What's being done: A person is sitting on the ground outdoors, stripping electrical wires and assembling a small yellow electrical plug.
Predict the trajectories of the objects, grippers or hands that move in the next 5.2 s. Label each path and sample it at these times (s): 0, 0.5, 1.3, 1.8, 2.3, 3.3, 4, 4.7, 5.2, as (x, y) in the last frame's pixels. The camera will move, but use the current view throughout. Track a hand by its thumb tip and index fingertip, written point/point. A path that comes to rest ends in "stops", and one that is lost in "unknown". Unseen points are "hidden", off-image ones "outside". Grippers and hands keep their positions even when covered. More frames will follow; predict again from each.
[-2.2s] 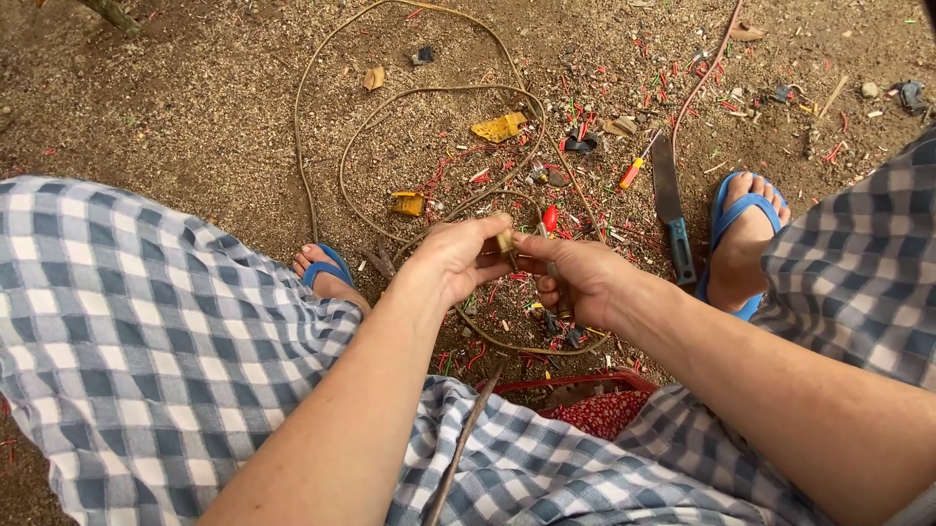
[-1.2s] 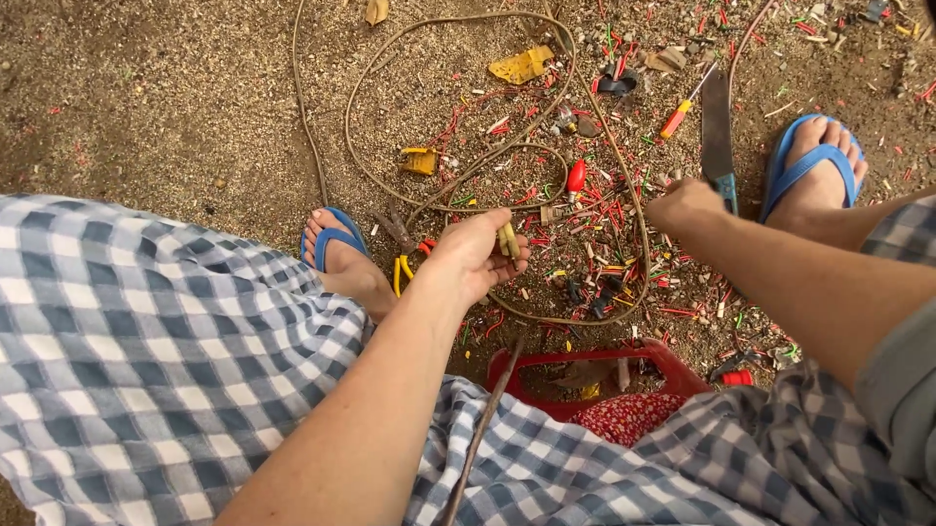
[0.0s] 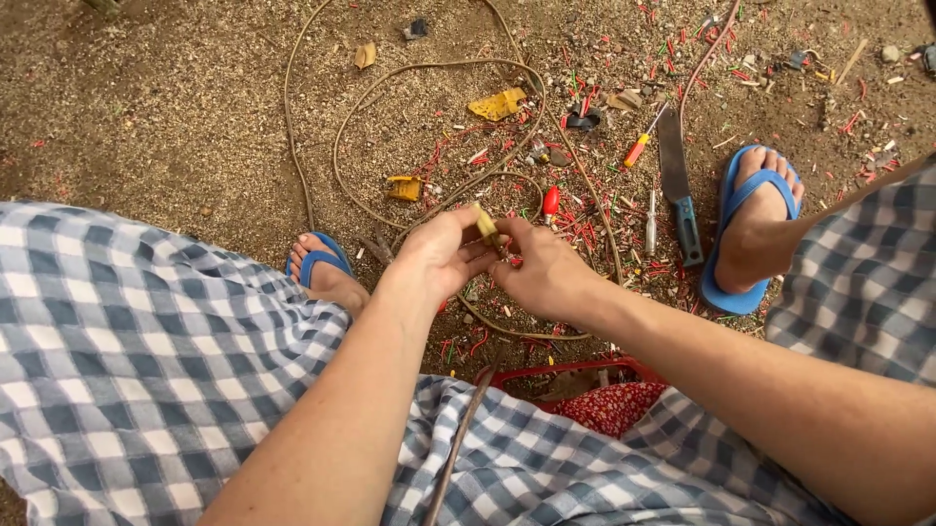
small pale yellow electrical plug: (486, 225) (497, 208) (485, 199) (505, 231) (500, 215) (504, 221) (509, 222) (505, 211) (504, 210)
left hand: (473, 210)/(476, 211) (488, 194)/(488, 185) (467, 189)/(479, 174) (502, 219)/(499, 212) (475, 203)/(479, 197) (491, 202)/(489, 203) (508, 209)/(494, 197) (510, 237)/(508, 199) (505, 228)/(501, 194)
right hand: (495, 266)/(496, 231) (509, 230)/(504, 206) (512, 225)/(503, 212) (520, 227)/(515, 201) (522, 218)/(519, 201) (505, 234)/(506, 219) (511, 215)/(496, 218) (531, 209)/(517, 198) (526, 209)/(513, 196)

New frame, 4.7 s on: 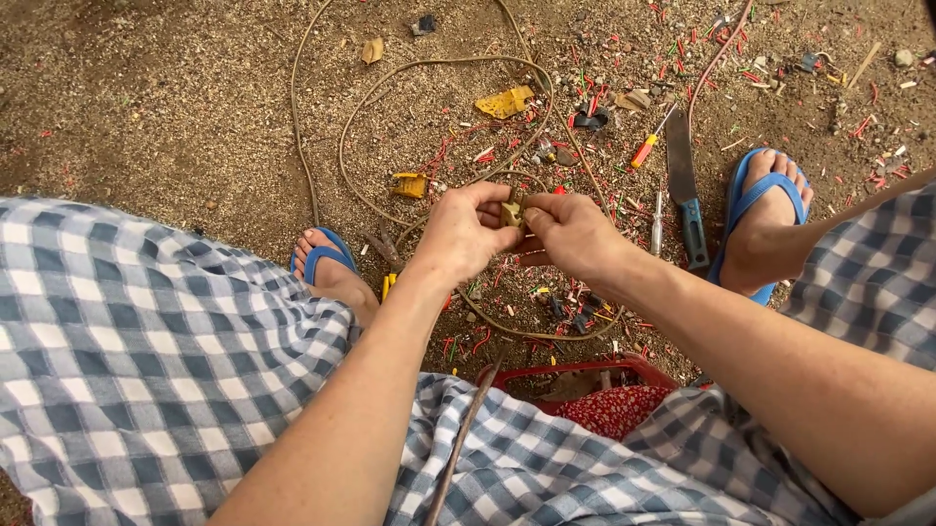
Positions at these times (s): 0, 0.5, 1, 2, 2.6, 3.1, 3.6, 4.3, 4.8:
small pale yellow electrical plug: (510, 213) (509, 212) (515, 202) (519, 211) (518, 218) (522, 224) (520, 227) (505, 232) (492, 222)
left hand: (515, 239)/(513, 202) (510, 230)/(507, 197) (520, 223)/(516, 190) (526, 233)/(511, 206) (523, 241)/(509, 206) (527, 253)/(520, 233) (526, 241)/(523, 231) (491, 189)/(523, 238) (491, 221)/(495, 235)
right hand: (536, 212)/(522, 201) (531, 212)/(519, 199) (536, 212)/(525, 198) (524, 216)/(523, 212) (525, 219)/(526, 216) (517, 227)/(524, 220) (514, 220)/(522, 224) (507, 202)/(512, 207) (479, 238)/(487, 210)

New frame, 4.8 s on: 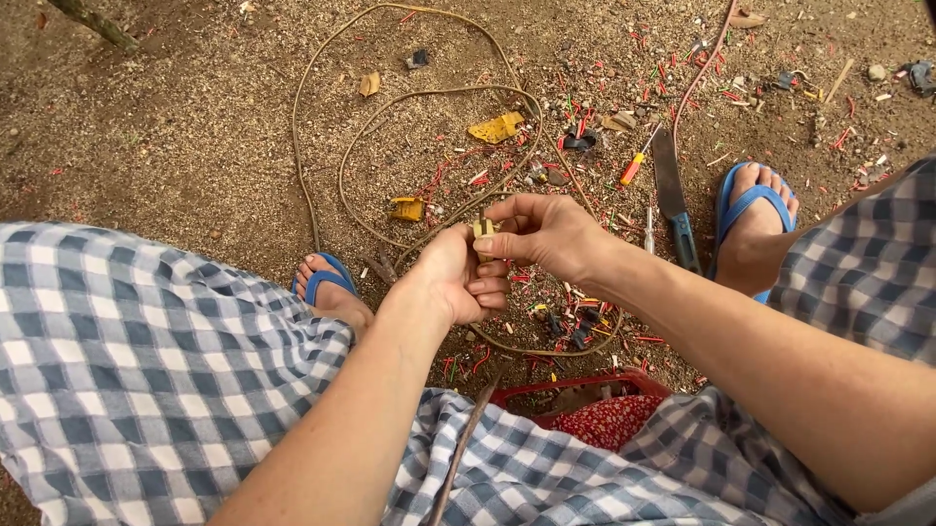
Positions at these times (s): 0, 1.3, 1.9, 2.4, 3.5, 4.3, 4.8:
small pale yellow electrical plug: (484, 234) (484, 240) (481, 241) (485, 243) (481, 252) (471, 239) (519, 242)
left hand: (484, 232)/(487, 246) (484, 230)/(488, 243) (493, 228)/(489, 244) (488, 233)/(490, 244) (481, 236)/(493, 250) (456, 220)/(478, 233) (520, 214)/(511, 235)
right hand: (472, 249)/(479, 222) (481, 267)/(483, 228) (481, 266)/(483, 228) (483, 266)/(489, 232) (481, 277)/(481, 241) (479, 252)/(491, 228) (531, 229)/(536, 257)

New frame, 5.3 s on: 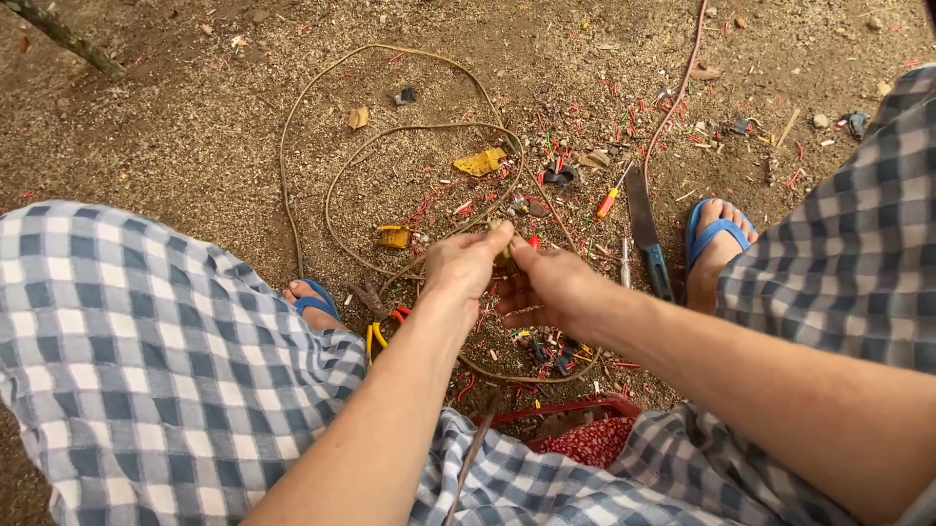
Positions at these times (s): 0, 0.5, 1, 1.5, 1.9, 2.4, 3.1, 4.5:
small pale yellow electrical plug: (506, 251) (499, 264) (498, 269) (493, 265) (499, 276) (493, 271) (489, 278) hidden
left hand: (513, 228)/(500, 244) (498, 241)/(504, 258) (495, 236)/(500, 261) (490, 233)/(495, 262) (490, 239)/(500, 264) (486, 243)/(501, 261) (482, 247)/(502, 269) (464, 292)/(473, 236)
right hand: (518, 237)/(503, 272) (512, 239)/(491, 287) (502, 246)/(492, 298) (498, 230)/(491, 294) (501, 236)/(484, 295) (498, 242)/(481, 294) (491, 248)/(483, 296) (491, 258)/(493, 277)

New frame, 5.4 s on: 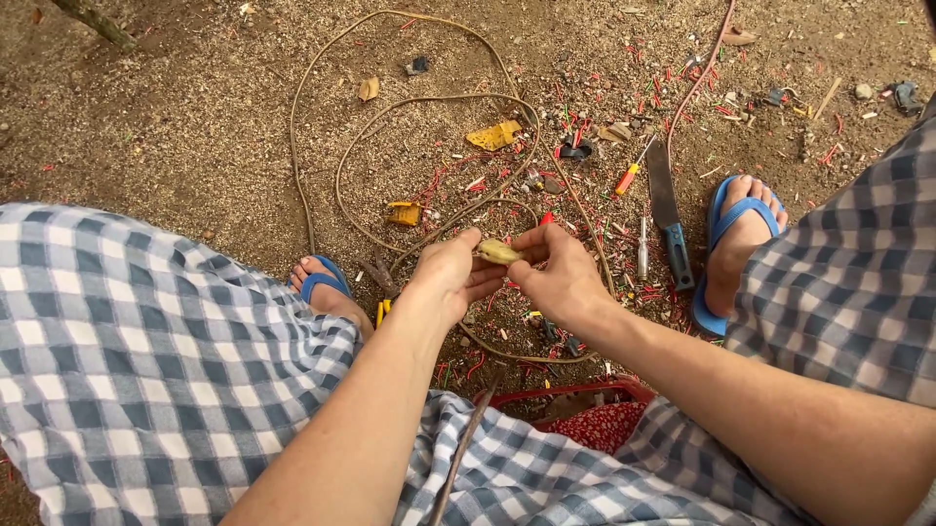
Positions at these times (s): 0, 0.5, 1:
left hand: (470, 230)/(474, 242) (498, 231)/(494, 241) (508, 232)/(498, 236)
right hand: (521, 264)/(524, 248) (505, 269)/(515, 260) (501, 248)/(503, 265)

